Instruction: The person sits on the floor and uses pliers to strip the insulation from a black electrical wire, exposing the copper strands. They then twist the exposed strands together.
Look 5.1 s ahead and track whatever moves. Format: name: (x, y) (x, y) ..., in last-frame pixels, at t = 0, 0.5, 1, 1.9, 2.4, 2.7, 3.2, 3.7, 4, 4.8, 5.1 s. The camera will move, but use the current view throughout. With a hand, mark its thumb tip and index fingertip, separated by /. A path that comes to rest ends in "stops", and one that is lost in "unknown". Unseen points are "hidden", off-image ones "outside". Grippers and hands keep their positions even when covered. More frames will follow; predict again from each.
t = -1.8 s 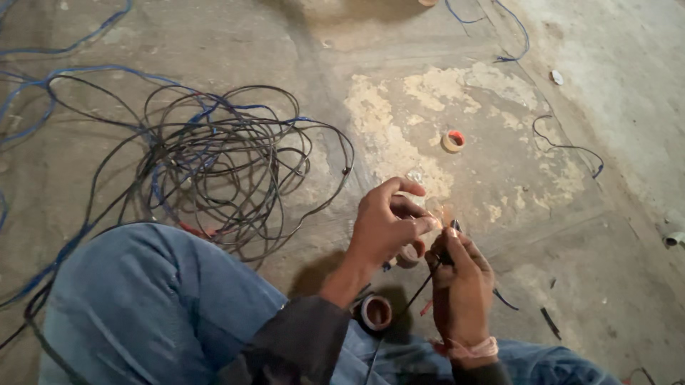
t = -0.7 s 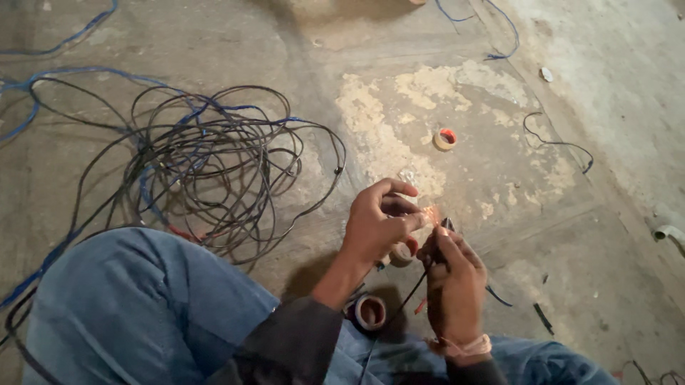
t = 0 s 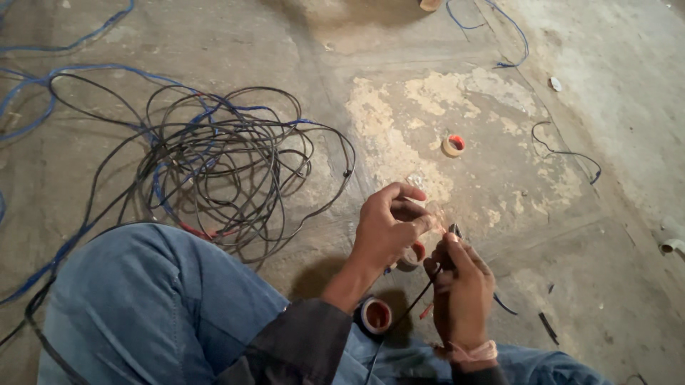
right hand: (455, 238)/(443, 241) (447, 239)/(434, 240) (459, 236)/(447, 243) (433, 240)/(429, 235) (443, 242)/(433, 240) (460, 239)/(448, 240) (456, 241)/(443, 241) (439, 243)/(428, 239) (449, 241)/(428, 244) (452, 242)/(438, 242) (461, 238)/(449, 243)

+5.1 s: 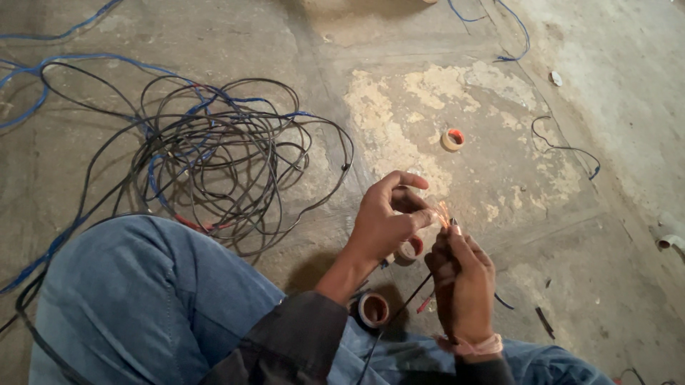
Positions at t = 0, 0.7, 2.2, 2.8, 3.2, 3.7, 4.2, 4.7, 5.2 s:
red-handled pliers: (447, 257) (448, 260) (449, 255) (443, 257) (445, 257) (447, 257) (446, 258) (445, 263) (450, 275)
right hand: (459, 232)/(447, 236) (462, 229)/(447, 230) (466, 227)/(450, 227) (448, 236)/(438, 231) (452, 233)/(440, 233) (462, 234)/(447, 231) (457, 230)/(445, 232) (446, 237)/(436, 234) (447, 238)/(440, 234)

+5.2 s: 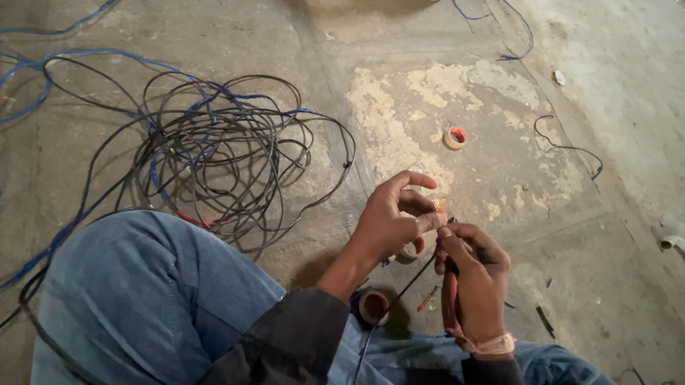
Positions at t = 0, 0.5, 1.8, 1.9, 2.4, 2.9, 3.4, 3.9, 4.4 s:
red-handled pliers: (452, 273) (448, 268) stops
left hand: (438, 219)/(431, 189) (440, 218)/(435, 192) (437, 214)/(425, 181) (437, 217)/(425, 184) (444, 216)/(425, 180) (434, 212)/(425, 181) (428, 202)/(421, 174) (432, 206)/(419, 182) (424, 197)/(412, 181)

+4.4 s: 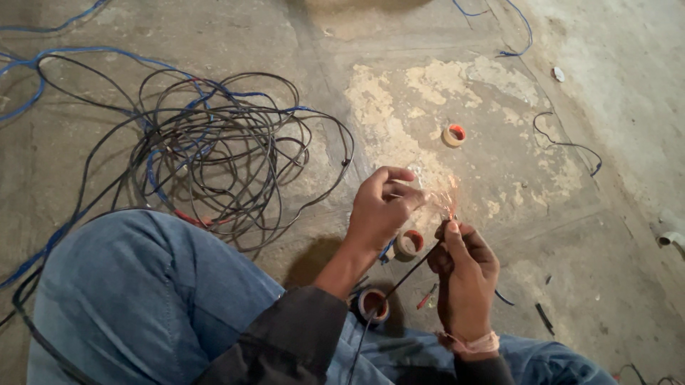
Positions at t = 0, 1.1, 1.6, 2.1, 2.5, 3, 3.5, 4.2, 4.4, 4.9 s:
black wire with stripped copper end: (417, 264) (406, 273) (407, 272) (403, 272) (402, 271) (400, 270) (402, 270) (403, 271) (404, 273) (411, 269)
red-handled pliers: (445, 264) (452, 267) (453, 266) (454, 266) (452, 266) (451, 265) (451, 263) (453, 254) (454, 254) (456, 246)
left hand: (424, 195)/(412, 179) (441, 252)/(445, 247) (445, 241)/(444, 243) (442, 246)/(439, 247) (445, 242)/(440, 245) (443, 242)/(438, 243) (445, 239)/(437, 241) (446, 242)/(441, 243) (447, 241)/(441, 241) (447, 233)/(442, 237)
right hand: (455, 227)/(446, 232) (473, 221)/(463, 221) (474, 226)/(463, 233) (466, 221)/(459, 219) (470, 225)/(462, 222) (470, 225)/(465, 226) (473, 226)/(464, 226) (482, 228)/(470, 223) (482, 225)/(471, 225) (481, 225)/(467, 214)

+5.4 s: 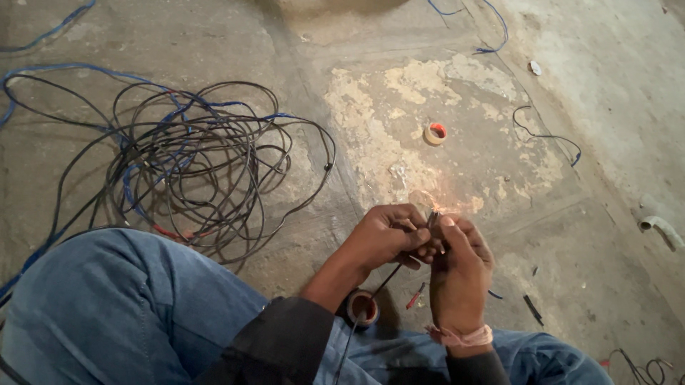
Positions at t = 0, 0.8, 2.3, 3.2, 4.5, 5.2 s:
red-handled pliers: (437, 249) (435, 250) (432, 253) (429, 256) stops
left hand: (429, 232)/(427, 236) (429, 232)/(424, 236) (417, 210)/(421, 210) (401, 204)/(403, 206) (411, 222)/(409, 203) (415, 220)/(406, 191)
right hand: (452, 222)/(445, 221) (444, 224)/(437, 220) (436, 226)/(422, 222) (432, 227)/(421, 223) (431, 228)/(421, 228) (431, 228)/(428, 217)

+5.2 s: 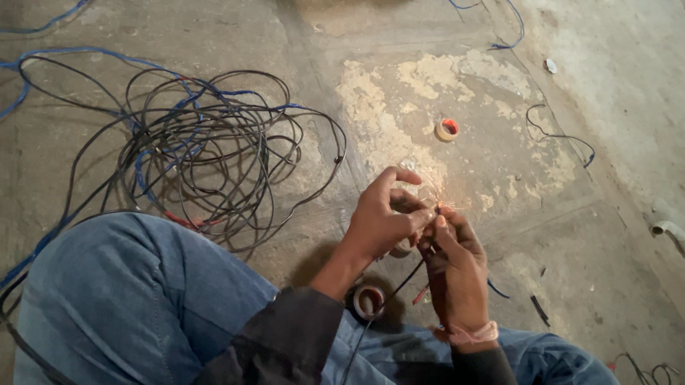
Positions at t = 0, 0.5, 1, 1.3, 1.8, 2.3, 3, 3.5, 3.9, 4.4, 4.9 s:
black wire with stripped copper end: (413, 272) (413, 271) (418, 273) (414, 269) (415, 266) (421, 269) (410, 261) (408, 257) stops
left hand: (427, 213)/(418, 184) (426, 220)/(418, 186) (425, 199)/(418, 170) (428, 209)/(418, 174) (432, 214)/(433, 176) (438, 225)/(435, 183) (437, 215)/(431, 178) (426, 208)/(423, 179) (425, 207)/(423, 179) (423, 202)/(417, 179) (422, 193)/(419, 180)
right hand: (443, 222)/(439, 211) (444, 222)/(437, 211) (438, 222)/(433, 218) (446, 220)/(434, 210) (456, 218)/(448, 214) (436, 231)/(432, 220) (454, 220)/(445, 214) (450, 220)/(442, 219) (446, 220)/(435, 222) (445, 222)/(435, 221) (428, 230)/(423, 220)

